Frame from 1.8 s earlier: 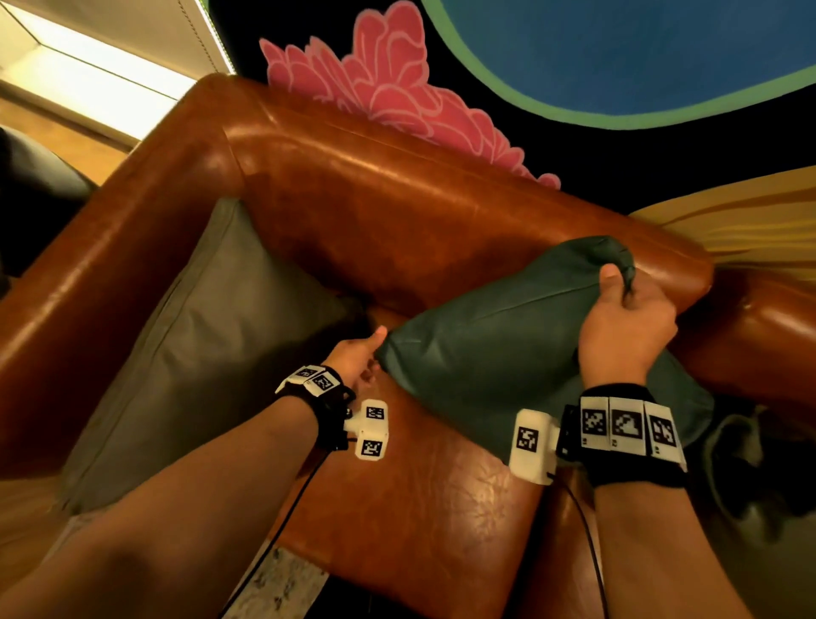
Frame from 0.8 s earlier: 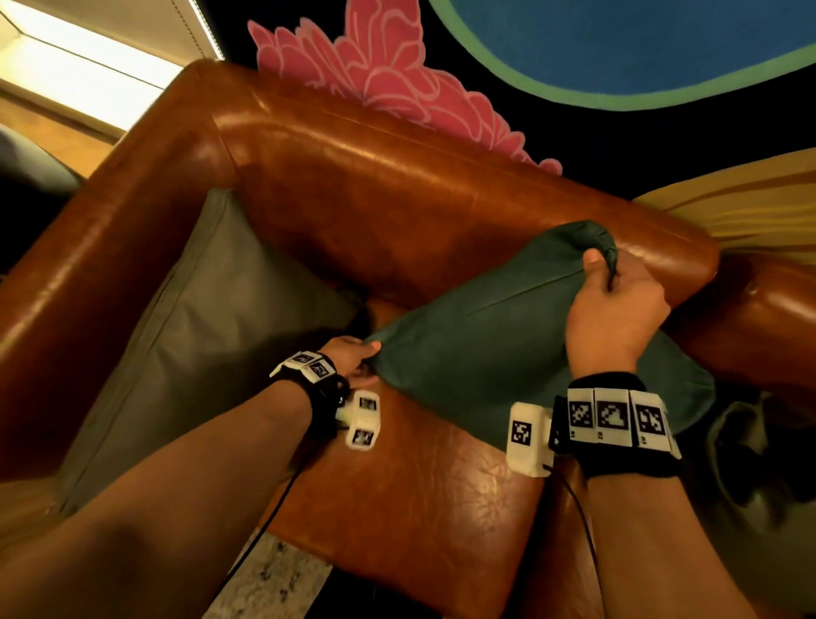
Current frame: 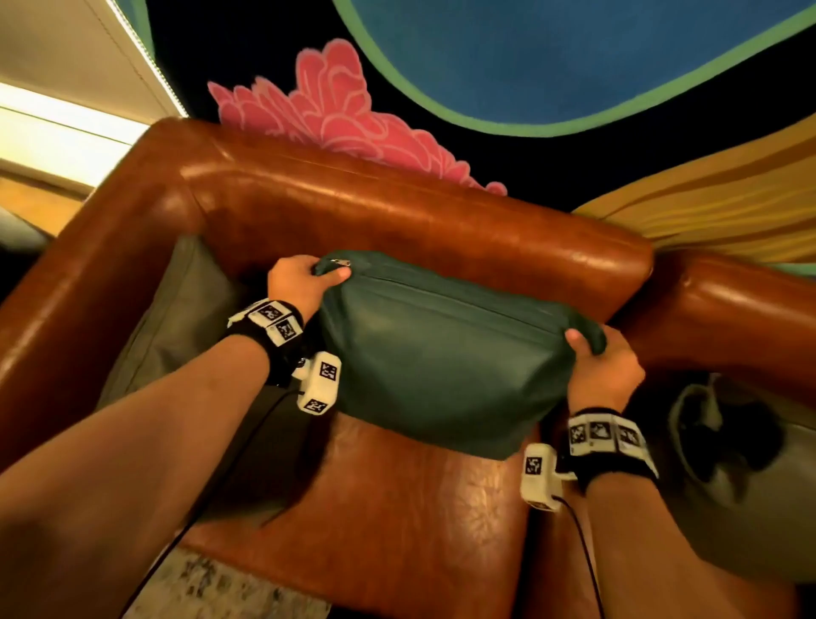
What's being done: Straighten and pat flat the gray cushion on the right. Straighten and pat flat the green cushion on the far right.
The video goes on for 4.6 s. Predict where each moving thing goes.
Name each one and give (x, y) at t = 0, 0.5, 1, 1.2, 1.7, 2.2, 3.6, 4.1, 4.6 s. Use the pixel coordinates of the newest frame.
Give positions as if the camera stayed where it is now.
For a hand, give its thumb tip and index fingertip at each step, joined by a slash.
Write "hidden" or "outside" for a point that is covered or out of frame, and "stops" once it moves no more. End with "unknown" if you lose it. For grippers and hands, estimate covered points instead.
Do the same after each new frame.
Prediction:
green leather cushion: (446, 354) (449, 360) (437, 361) (432, 359) (426, 361) (416, 344) stops
gray leather cushion: (746, 472) (746, 472) (746, 472) (746, 472) (746, 472) (746, 472) (706, 468) (691, 453) (679, 457)
left hand: (349, 273)/(336, 274) (419, 327)/(421, 294) (328, 262)/(314, 257) (332, 266)/(316, 261) (329, 275)/(302, 265) (528, 339)/(518, 315) (729, 387)/(700, 399) (725, 432)/(686, 399) (696, 411)/(662, 405)
right hand: (566, 333)/(584, 332) (477, 348)/(500, 315) (570, 342)/(575, 344) (566, 341)/(570, 344) (565, 356)/(583, 351) (645, 408)/(657, 366) outside outside outside

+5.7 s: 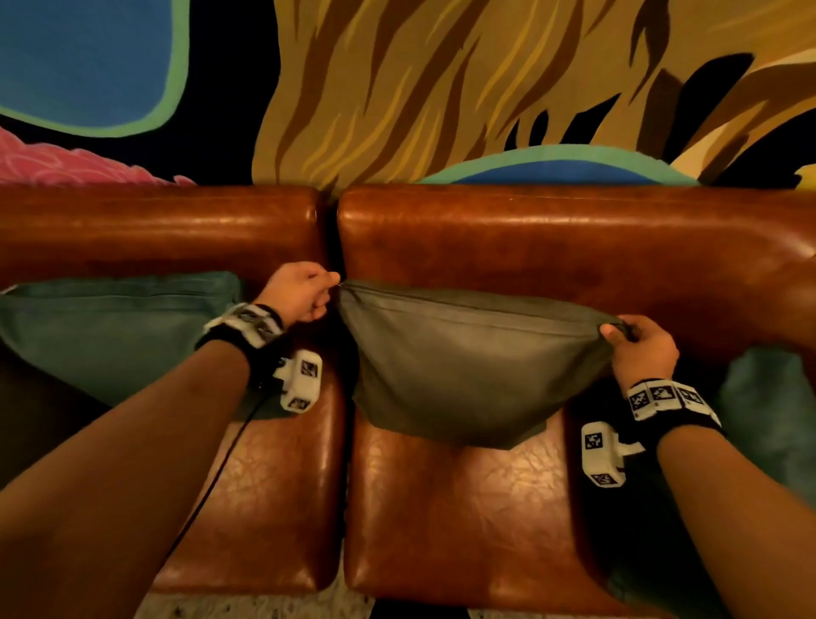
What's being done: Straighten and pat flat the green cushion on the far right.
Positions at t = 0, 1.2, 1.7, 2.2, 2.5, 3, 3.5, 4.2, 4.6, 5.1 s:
gray leather cushion: (465, 365) (436, 358) (427, 346) (433, 351) (469, 364) (472, 356) (486, 355) (495, 356) (510, 339) (471, 349)
left hand: (346, 284)/(339, 298) (461, 295)/(467, 289) (444, 271)/(449, 261) (455, 284)/(447, 270) (536, 293)/(544, 279) (375, 333)/(344, 341) (428, 291)/(405, 303) (384, 377)/(375, 392) (392, 309)/(381, 307) (361, 295)/(351, 319)
right hand: (603, 323)/(611, 319) (583, 319)/(576, 321) (518, 390)/(515, 392) (534, 372)/(524, 396) (542, 311)/(543, 308) (585, 307)/(581, 305) (469, 309)/(484, 259) (510, 285)/(515, 296) (420, 297)/(431, 279) (591, 320)/(606, 339)

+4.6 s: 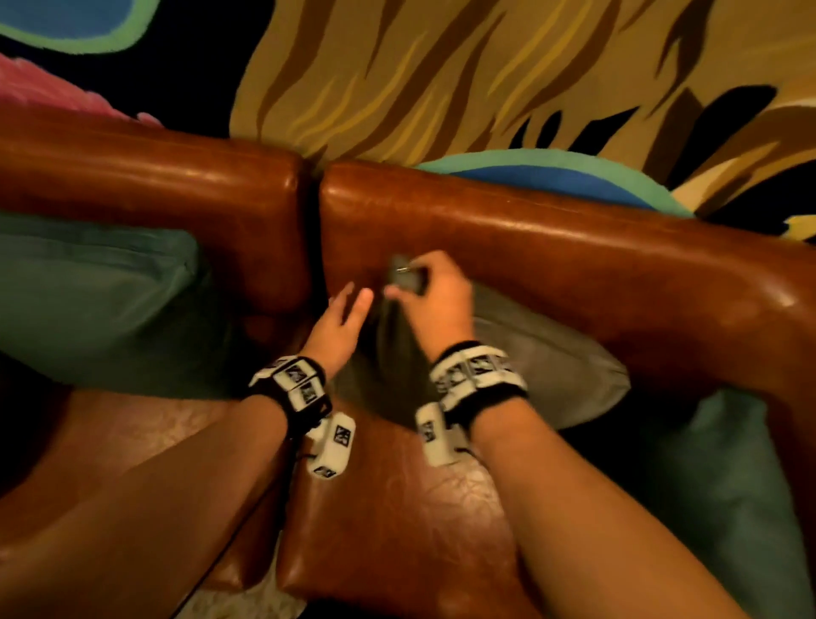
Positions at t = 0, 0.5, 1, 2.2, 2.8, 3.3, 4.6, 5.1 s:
gray leather cushion: (491, 351) (441, 357) (441, 360) (482, 369) (472, 366) (435, 334) stops
green leather cushion: (714, 498) (714, 498) (714, 498) (714, 498) (714, 498) (714, 498) (770, 551) (795, 577)
left hand: (368, 299)/(355, 295) (335, 279)/(321, 304) (342, 267)/(320, 265) (399, 289)/(372, 290) (484, 356)/(485, 309) (731, 380)/(729, 385) outside outside
right hand: (399, 290)/(414, 272) (575, 341)/(586, 362) (584, 325)/(599, 320) (619, 350)/(652, 347) (554, 365)/(565, 338) (778, 492)/(767, 463) (810, 554)/(801, 523) outside

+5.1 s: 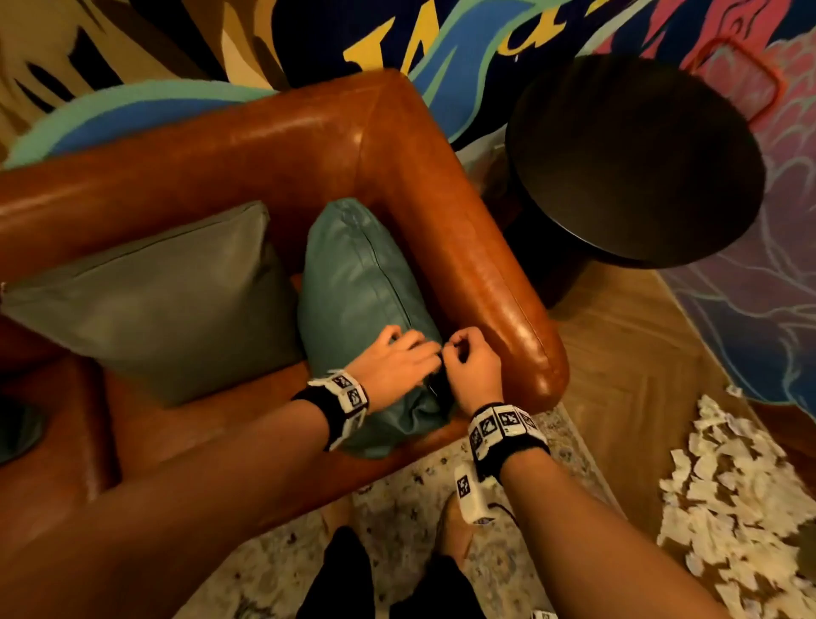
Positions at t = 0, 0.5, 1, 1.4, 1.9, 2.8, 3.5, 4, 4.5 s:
green leather cushion: (367, 319) (368, 331) (371, 336) (368, 340) (346, 350) (346, 340) (350, 336) (342, 356) (381, 348)
left hand: (421, 381)/(428, 368) (419, 348)/(415, 309) (410, 311)/(399, 308) (411, 309)/(402, 308) (332, 430)/(322, 423) (364, 468)/(362, 471) (364, 461)/(375, 451) unknown
right hand: (449, 347)/(450, 345) (411, 382)/(429, 377) (461, 382)/(459, 387) (424, 387)/(443, 395) (397, 322)/(403, 347) (391, 280)/(392, 302) (389, 292)/(408, 317) (384, 297)/(420, 321) (444, 350)/(460, 371)

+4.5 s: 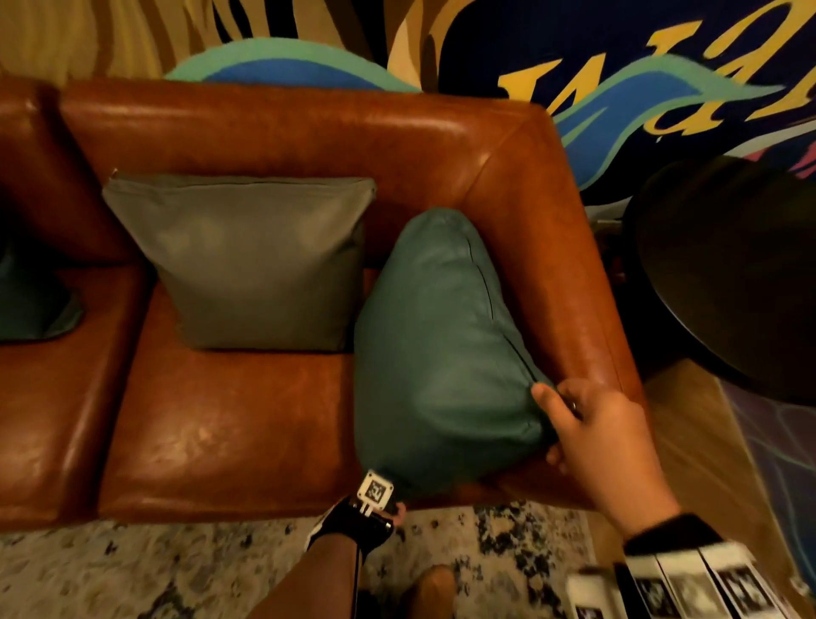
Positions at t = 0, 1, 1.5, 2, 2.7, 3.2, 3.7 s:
green leather cushion: (444, 364) (441, 367) (450, 365) (450, 367) (434, 363) (436, 330) (433, 338)
left hand: (382, 483)/(389, 491) (365, 309)/(374, 330) (386, 306)/(398, 317) (380, 294)/(386, 320) (358, 301)/(363, 325) (384, 291)/(365, 317) (247, 325)/(247, 342)
right hand: (534, 385)/(545, 417) (495, 250)/(489, 243) (521, 253)/(514, 246) (519, 259)/(514, 254) (477, 201)/(476, 196) (440, 300)/(505, 276) (386, 347)/(387, 300)

